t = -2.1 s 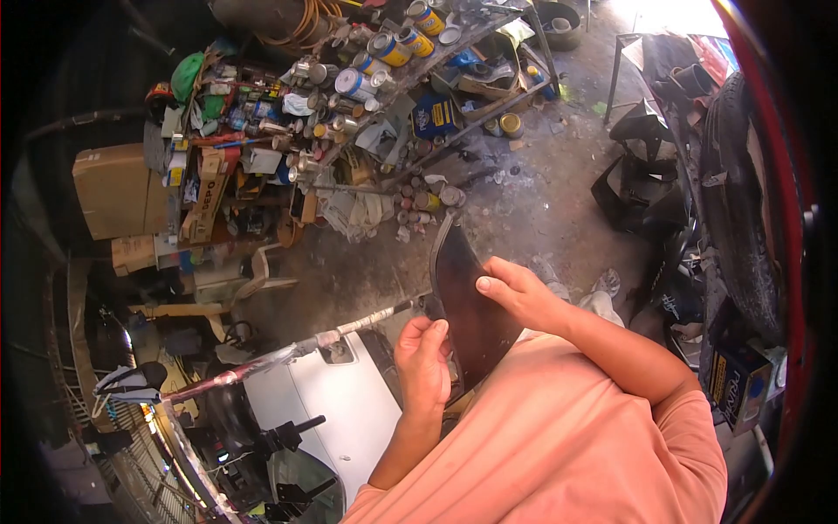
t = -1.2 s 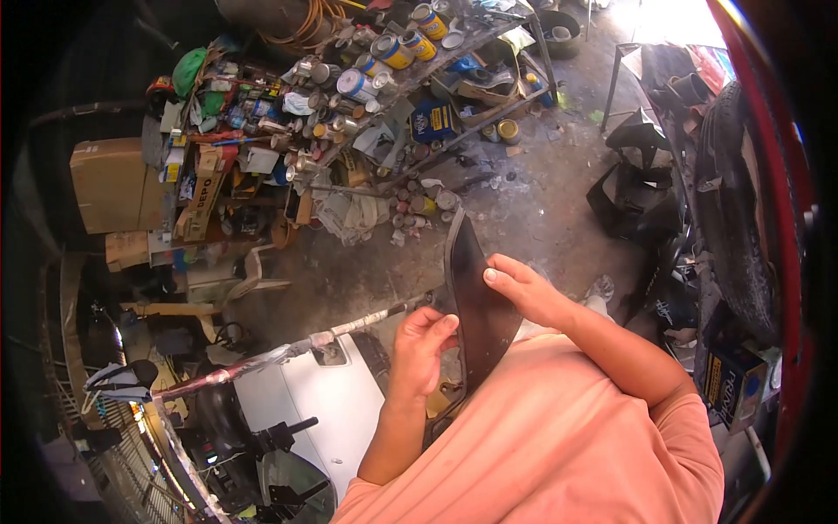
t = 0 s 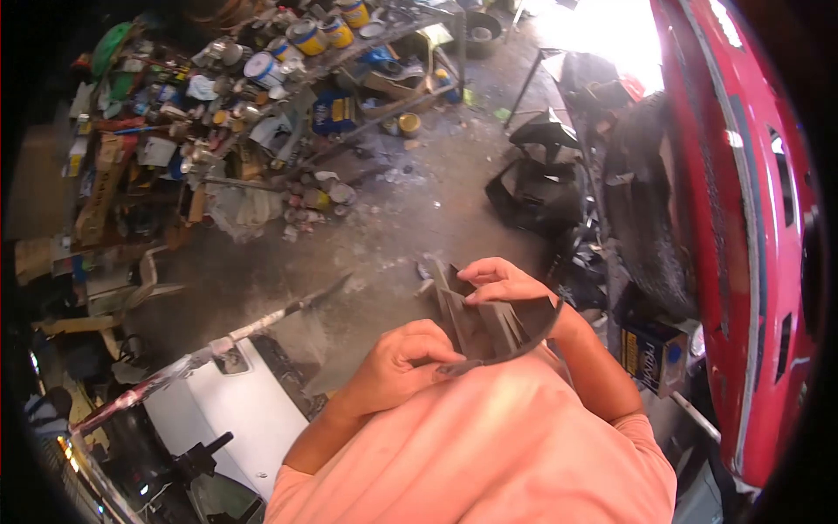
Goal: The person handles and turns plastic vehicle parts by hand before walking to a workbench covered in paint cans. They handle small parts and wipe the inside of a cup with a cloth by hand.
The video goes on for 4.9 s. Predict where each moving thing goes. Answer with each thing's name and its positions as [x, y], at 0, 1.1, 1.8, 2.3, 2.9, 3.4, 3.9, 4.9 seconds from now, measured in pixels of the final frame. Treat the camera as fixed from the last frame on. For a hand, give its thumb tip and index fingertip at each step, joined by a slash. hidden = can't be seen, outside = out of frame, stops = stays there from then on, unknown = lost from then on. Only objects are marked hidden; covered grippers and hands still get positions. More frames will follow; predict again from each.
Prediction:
black plastic fairing panel: [487, 327] [476, 337] [214, 226] [230, 190] outside outside outside [547, 159]
left hand: [451, 376]/[457, 364] [448, 377]/[457, 369] [263, 253]/[272, 222] [256, 223]/[265, 201] [197, 73]/[218, 55] [184, 20]/[196, 12] outside [381, 173]/[378, 175]
right hand: [490, 324]/[472, 305] [513, 336]/[497, 315] [288, 205]/[304, 190] [319, 184]/[332, 171] [333, 146]/[343, 139] [282, 115]/[283, 101] [308, 32]/[310, 44] [541, 194]/[526, 209]

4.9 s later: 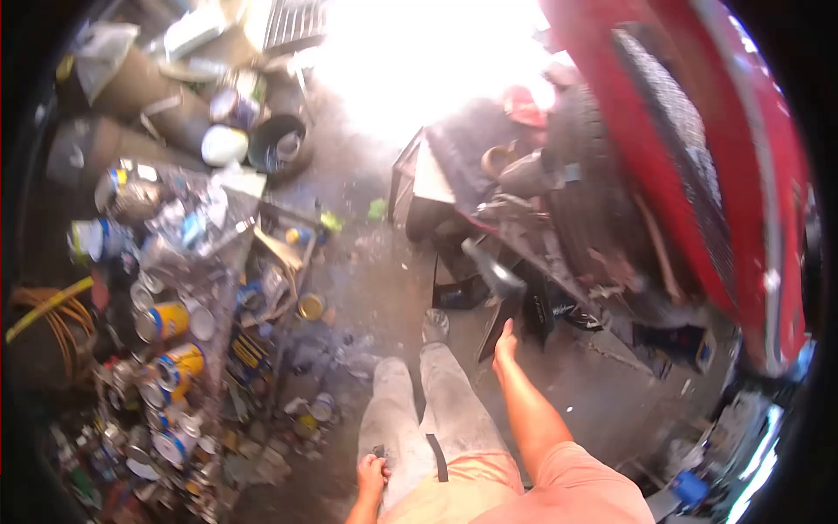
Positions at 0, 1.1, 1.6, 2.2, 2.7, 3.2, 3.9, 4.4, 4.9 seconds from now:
black plastic fairing panel: [499, 295] [472, 298] hidden hidden hidden hidden hidden hidden hidden
left hand: [382, 458]/[382, 463] [424, 449]/[420, 441] [415, 463]/[406, 459] [403, 463]/[404, 455] [398, 492]/[401, 480] [337, 507]/[347, 501] [315, 506]/[320, 502] [327, 507]/[327, 502] [355, 502]/[356, 498]
right hand: [510, 317]/[501, 330] [455, 395]/[457, 384] [431, 457]/[409, 444] [430, 467]/[418, 458] [414, 486]/[397, 475] outside/[342, 519] [261, 507]/[257, 501] [108, 413]/[106, 402] [142, 392]/[142, 382]

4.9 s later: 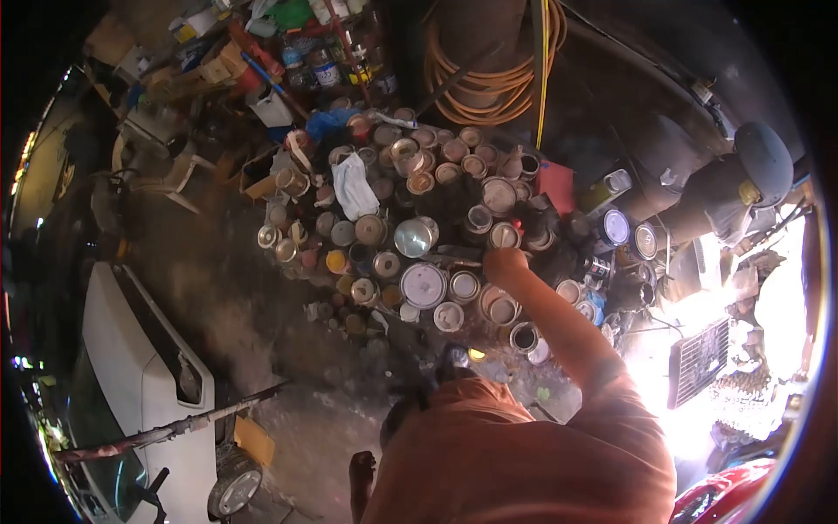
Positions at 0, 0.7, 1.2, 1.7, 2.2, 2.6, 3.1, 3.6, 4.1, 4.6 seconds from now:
large black mesh cloth: hidden [549, 253] [549, 253] [549, 253] [549, 253] [549, 253] [553, 195] [477, 381] [425, 436] [432, 439]
left hand: [371, 457]/[372, 454] [360, 457]/[362, 454] [373, 482]/[375, 478] [375, 482]/[375, 478] [407, 458]/[407, 456] [448, 450]/[446, 446] [477, 443]/[470, 433] [456, 464]/[456, 443] [409, 484]/[418, 484] [385, 467]/[392, 452]
right hand: [487, 268]/[493, 266] [526, 343]/[532, 337] [538, 342]/[539, 338] [538, 345]/[548, 335] [583, 306]/[589, 295] [560, 222]/[554, 204] [601, 223]/[591, 206] [533, 388]/[529, 378] [468, 485]/[457, 475] [472, 485]/[472, 483]

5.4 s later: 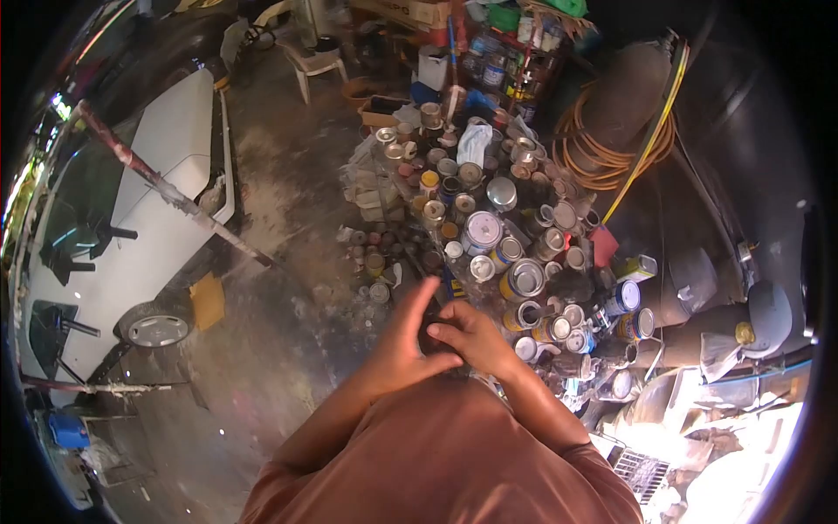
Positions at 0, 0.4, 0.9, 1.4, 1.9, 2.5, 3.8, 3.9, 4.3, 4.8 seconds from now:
large black mesh cloth: [435, 335] [457, 340] [424, 355] [435, 406] [448, 451] [378, 398] [468, 361] [475, 371] [585, 280] [577, 285]
small piece of black mesh: hidden hidden hidden hidden hidden [481, 395] hidden hidden hidden [556, 368]
left hand: [445, 335]/[424, 280] [439, 358]/[434, 358] [425, 350]/[422, 354] [398, 445]/[396, 432] [379, 498]/[371, 486] [345, 384]/[363, 387] [474, 359]/[484, 349] [498, 360]/[507, 346] [514, 348]/[515, 338] [541, 354]/[542, 352]
right hand: [432, 328]/[439, 326] [471, 307]/[478, 312] [443, 369]/[433, 341] [429, 432]/[402, 410] [427, 490]/[435, 473] [500, 409]/[505, 401] [487, 370]/[489, 347] [490, 383]/[490, 365] [619, 294]/[629, 287] [573, 377]/[576, 348]

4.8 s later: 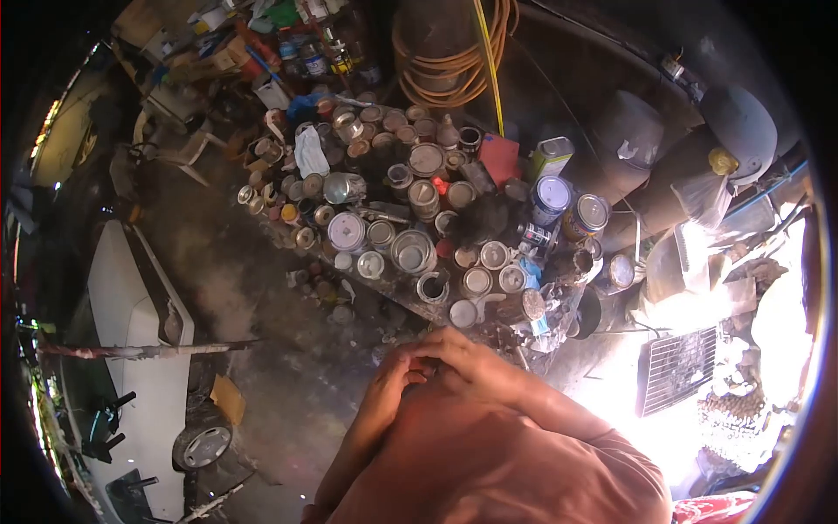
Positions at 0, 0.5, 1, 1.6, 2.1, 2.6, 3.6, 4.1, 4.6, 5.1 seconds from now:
small piece of black mesh: [426, 367] [402, 352] [367, 373] [392, 377] [339, 399] [344, 397] [392, 367] [375, 386] [387, 368] [310, 331]
left hand: [407, 355]/[418, 346] [384, 350]/[388, 353] [344, 365]/[355, 360] [380, 379]/[376, 362] [338, 407]/[332, 401] [338, 405]/[324, 400] [345, 372]/[349, 364] [368, 387]/[356, 369] [375, 377]/[373, 354] [285, 337]/[296, 320]
right hand: [446, 371]/[419, 347] [422, 368]/[413, 335] [388, 377]/[384, 370] [393, 382]/[376, 374] [347, 399]/[345, 392] [360, 395]/[356, 392] [393, 332]/[393, 343] [365, 366]/[372, 376] [383, 343]/[386, 352] [316, 327]/[319, 334]

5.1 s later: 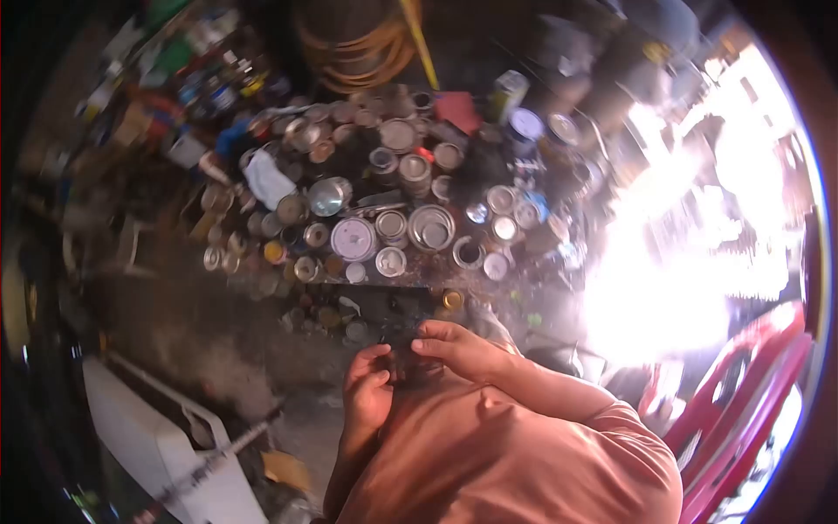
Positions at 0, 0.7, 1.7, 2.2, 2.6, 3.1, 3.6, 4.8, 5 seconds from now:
small piece of black mesh: [407, 354] [466, 459] outside outside [609, 468] [627, 438] [625, 437] [646, 454] [645, 467]
dark round cup: hidden hidden hidden [623, 432] [623, 432] [624, 434] [621, 433] [642, 451] [641, 465]
left hand: [382, 376]/[385, 351] [444, 465]/[472, 449] outside [523, 522]/[555, 516] [615, 464]/[623, 467] [628, 435]/[638, 435] [632, 437]/[632, 434] [629, 467]/[650, 442] [626, 484]/[654, 457]
right hand: [413, 345]/[417, 351] [491, 448]/[484, 451] outside outside [600, 474]/[606, 471] [614, 445]/[620, 445] [618, 442]/[624, 442] [630, 474]/[635, 472] [628, 488]/[631, 485]

